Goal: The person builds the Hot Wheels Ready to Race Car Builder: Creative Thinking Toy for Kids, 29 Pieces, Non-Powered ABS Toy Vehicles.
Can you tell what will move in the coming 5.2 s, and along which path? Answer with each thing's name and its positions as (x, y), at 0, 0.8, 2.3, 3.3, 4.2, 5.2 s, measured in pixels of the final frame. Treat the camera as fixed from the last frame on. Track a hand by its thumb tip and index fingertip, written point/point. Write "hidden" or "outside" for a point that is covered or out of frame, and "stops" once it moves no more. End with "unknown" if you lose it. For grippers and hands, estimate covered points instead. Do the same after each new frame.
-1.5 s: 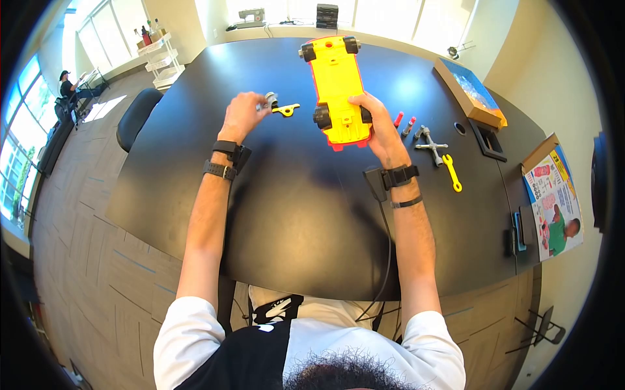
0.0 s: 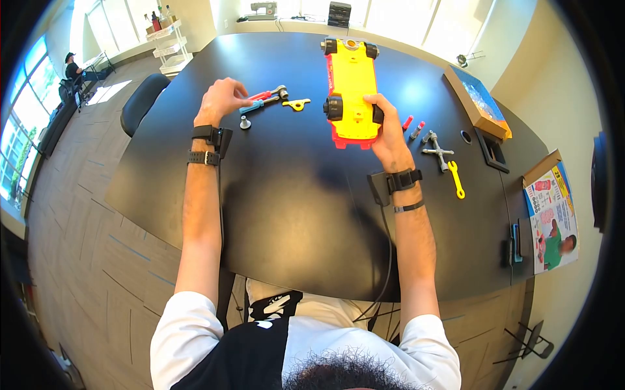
red and yellow toy car: (353, 93) (347, 95) (345, 89) (358, 80) (356, 108) (347, 104)
gray plastic screw: (245, 124) (294, 53) (346, 36) (365, 27) (371, 56) hidden
left hand: (248, 103)/(242, 95) (293, 58)/(293, 48) (343, 38)/(328, 8) (368, 35)/outside (362, 60)/(368, 47) (339, 94)/(337, 81)
right hand: (369, 94)/(356, 92) (363, 96)/(347, 95) (360, 102)/(350, 87) (374, 99)/(365, 81) (363, 109)/(350, 93) (375, 103)/(381, 79)

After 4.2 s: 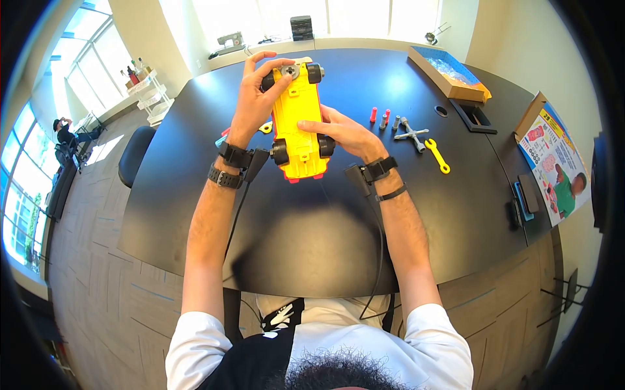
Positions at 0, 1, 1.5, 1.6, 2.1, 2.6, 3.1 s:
red and yellow toy car: (297, 120) (293, 118) (292, 113) (294, 123) (308, 121) (307, 97) (311, 153)
left hand: (288, 76)/(291, 62) (281, 112)/(281, 99) (211, 91)/(268, 96) (216, 92)/(271, 100) (255, 134)/(286, 105) (236, 90)/(289, 98) (264, 141)/(278, 131)
right hand: (300, 119)/(293, 108) (316, 109)/(320, 85) (317, 120)/(322, 95) (324, 118)/(327, 84) (377, 60)/(388, 58) (314, 91)/(308, 88) (341, 92)/(333, 96)

